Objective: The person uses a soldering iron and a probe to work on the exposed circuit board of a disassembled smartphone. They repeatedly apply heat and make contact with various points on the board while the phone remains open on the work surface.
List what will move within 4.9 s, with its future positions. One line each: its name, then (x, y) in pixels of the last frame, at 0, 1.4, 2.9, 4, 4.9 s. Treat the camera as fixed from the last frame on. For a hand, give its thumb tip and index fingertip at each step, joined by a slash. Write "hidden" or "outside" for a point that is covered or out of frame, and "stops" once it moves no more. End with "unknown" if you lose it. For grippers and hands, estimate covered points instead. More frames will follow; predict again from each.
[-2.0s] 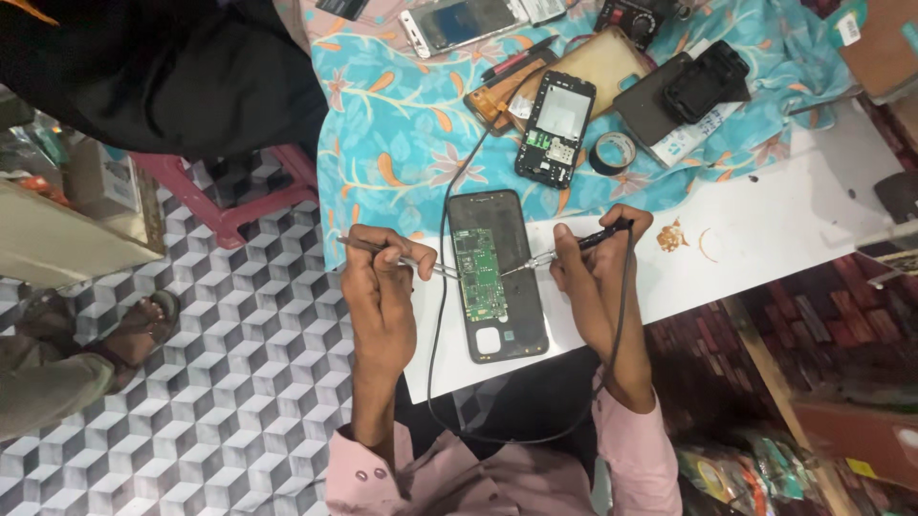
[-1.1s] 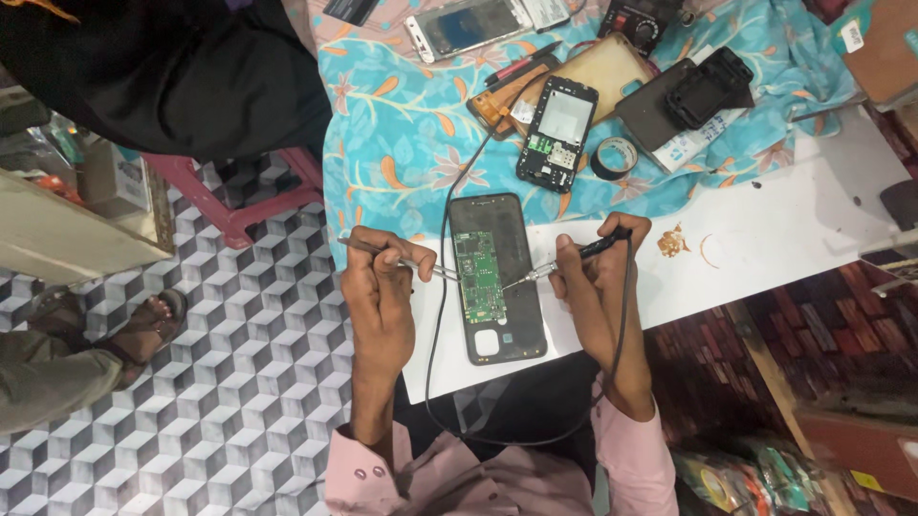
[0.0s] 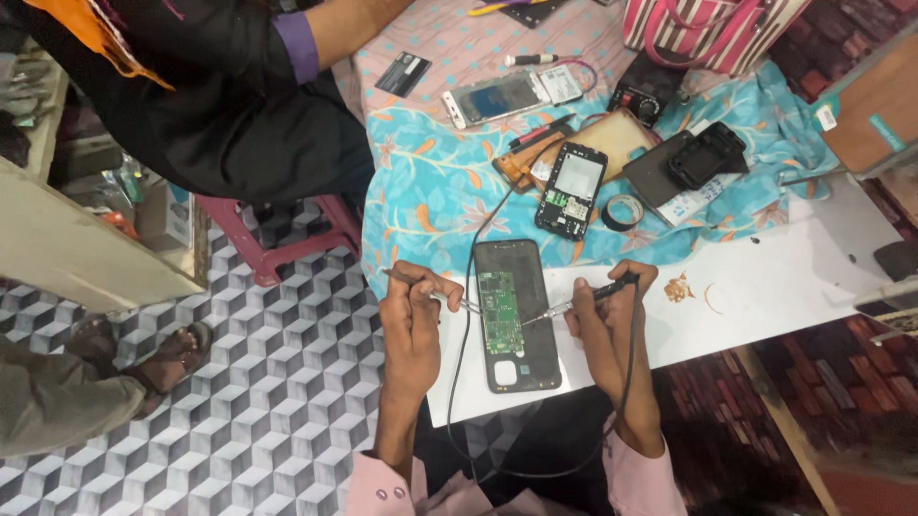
right hand: (580, 282)/(610, 280) (575, 287)/(606, 277) (575, 285)/(575, 329) (576, 289)/(602, 280) (571, 286)/(597, 279)

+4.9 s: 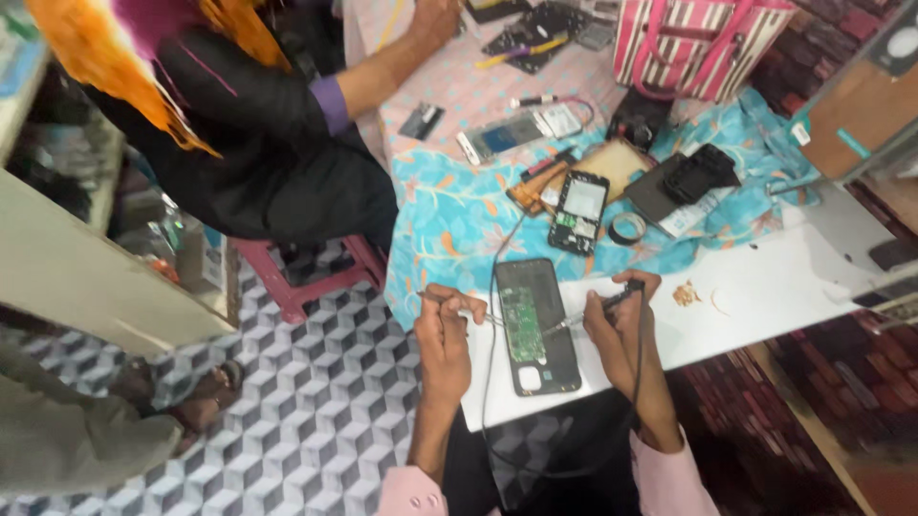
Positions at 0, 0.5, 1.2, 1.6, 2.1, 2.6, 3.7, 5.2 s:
right hand: (589, 299)/(612, 291) (587, 300)/(595, 325) (583, 292)/(607, 286) (590, 292)/(610, 283) stops

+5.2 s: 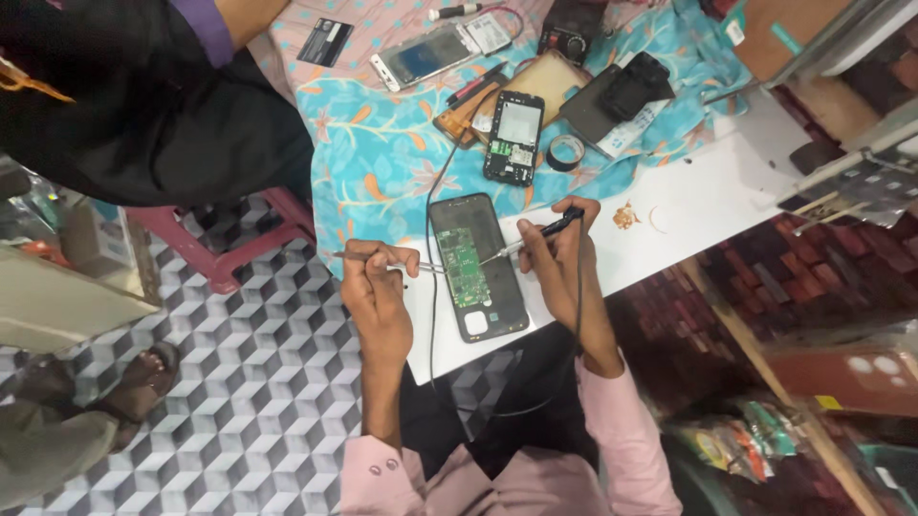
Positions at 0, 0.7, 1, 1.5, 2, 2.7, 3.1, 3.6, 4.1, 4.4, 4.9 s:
right hand: (529, 224)/(560, 211) (530, 227)/(563, 216) (538, 225)/(540, 242) (531, 236)/(560, 219) stops

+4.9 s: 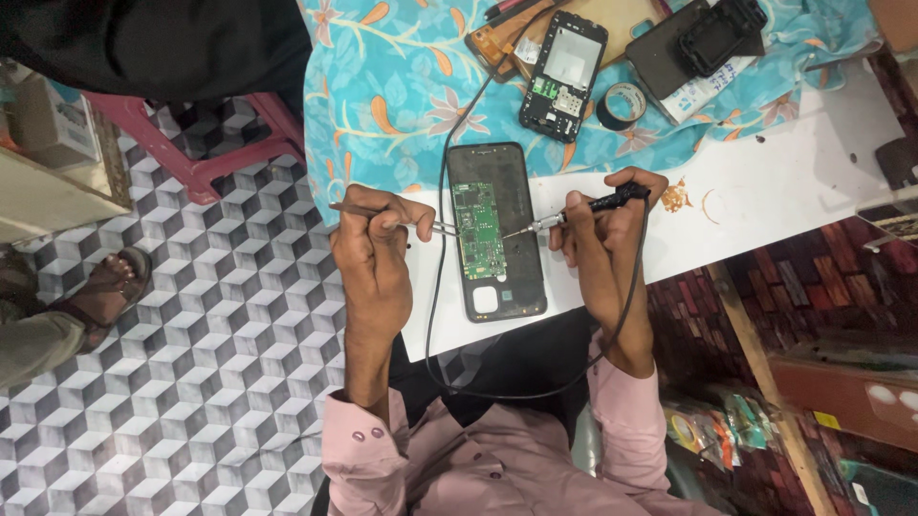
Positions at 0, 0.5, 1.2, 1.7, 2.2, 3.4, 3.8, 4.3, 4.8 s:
metal tweezers (probe): (393, 219) (396, 220) (395, 219) (398, 221) (415, 221) (402, 207) stops
left hand: (383, 204)/(396, 218) (384, 205)/(396, 219) (383, 206)/(395, 220) (385, 206)/(397, 220) (413, 200)/(425, 217) (388, 192)/(402, 197) (390, 190)/(398, 196) (385, 189)/(397, 192) (389, 192)/(407, 191)

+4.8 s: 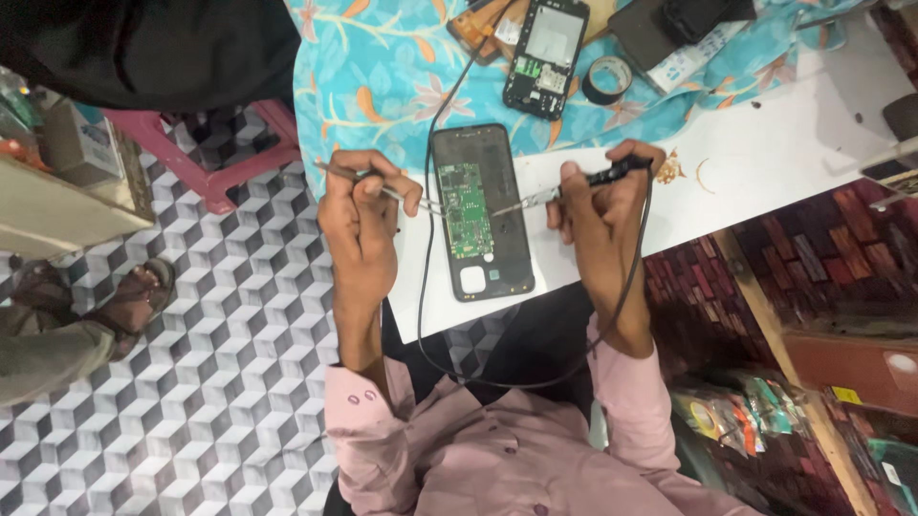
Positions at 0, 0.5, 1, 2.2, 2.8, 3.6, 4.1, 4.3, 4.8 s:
black-handled soldering iron: (571, 188) (531, 185) (530, 185) (529, 183) (518, 172) stops
left hand: (365, 172)/(386, 172) (363, 173)/(382, 184) (362, 173)/(381, 184) (368, 175)/(385, 188) (360, 180)/(380, 192) stops
right hand: (569, 164)/(605, 153) (521, 168)/(568, 155) (520, 167)/(566, 157) (518, 167)/(567, 161) (514, 160)/(539, 151) (516, 150)/(545, 126) (512, 152)/(516, 172) (514, 154)/(538, 135) (516, 157)/(546, 131)

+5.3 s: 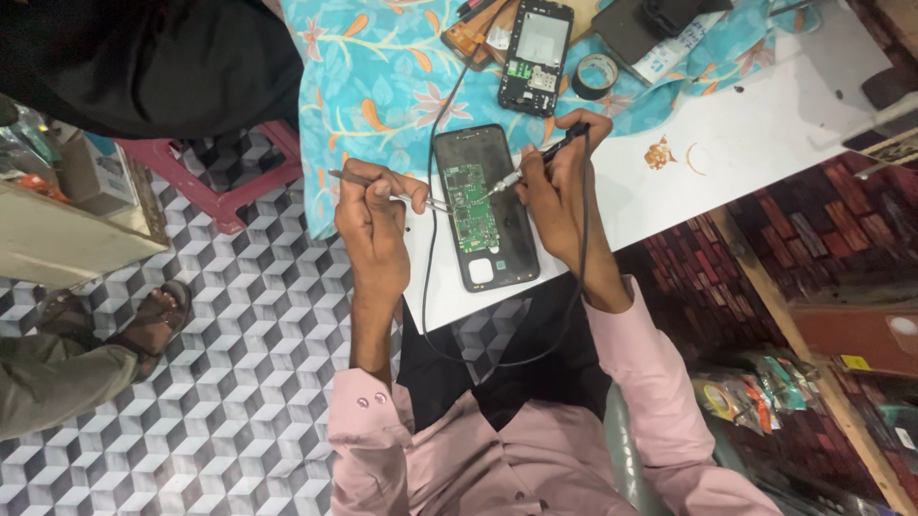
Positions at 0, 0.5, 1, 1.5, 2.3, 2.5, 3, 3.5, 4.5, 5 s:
black-handled soldering iron: (532, 165) (539, 159) (550, 166) (549, 166) (534, 172) (533, 172) (539, 174) (537, 174) (538, 183) (538, 182)
metal tweezers (probe): (390, 192) (409, 189) (420, 171) (407, 182) stops
left hand: (375, 175)/(391, 190) (405, 175)/(420, 186) (417, 145)/(425, 137) (408, 163)/(412, 164) (408, 171)/(412, 170) (411, 173)/(414, 174) (408, 167)/(410, 172) stops
right hand: (528, 153)/(548, 145) (534, 153)/(554, 144) (542, 153)/(557, 157) (541, 159)/(541, 184) (523, 155)/(531, 171) (527, 157)/(542, 165) (534, 162)/(558, 146) (536, 159)/(564, 144) (533, 167)/(557, 146) (533, 168)/(552, 156)

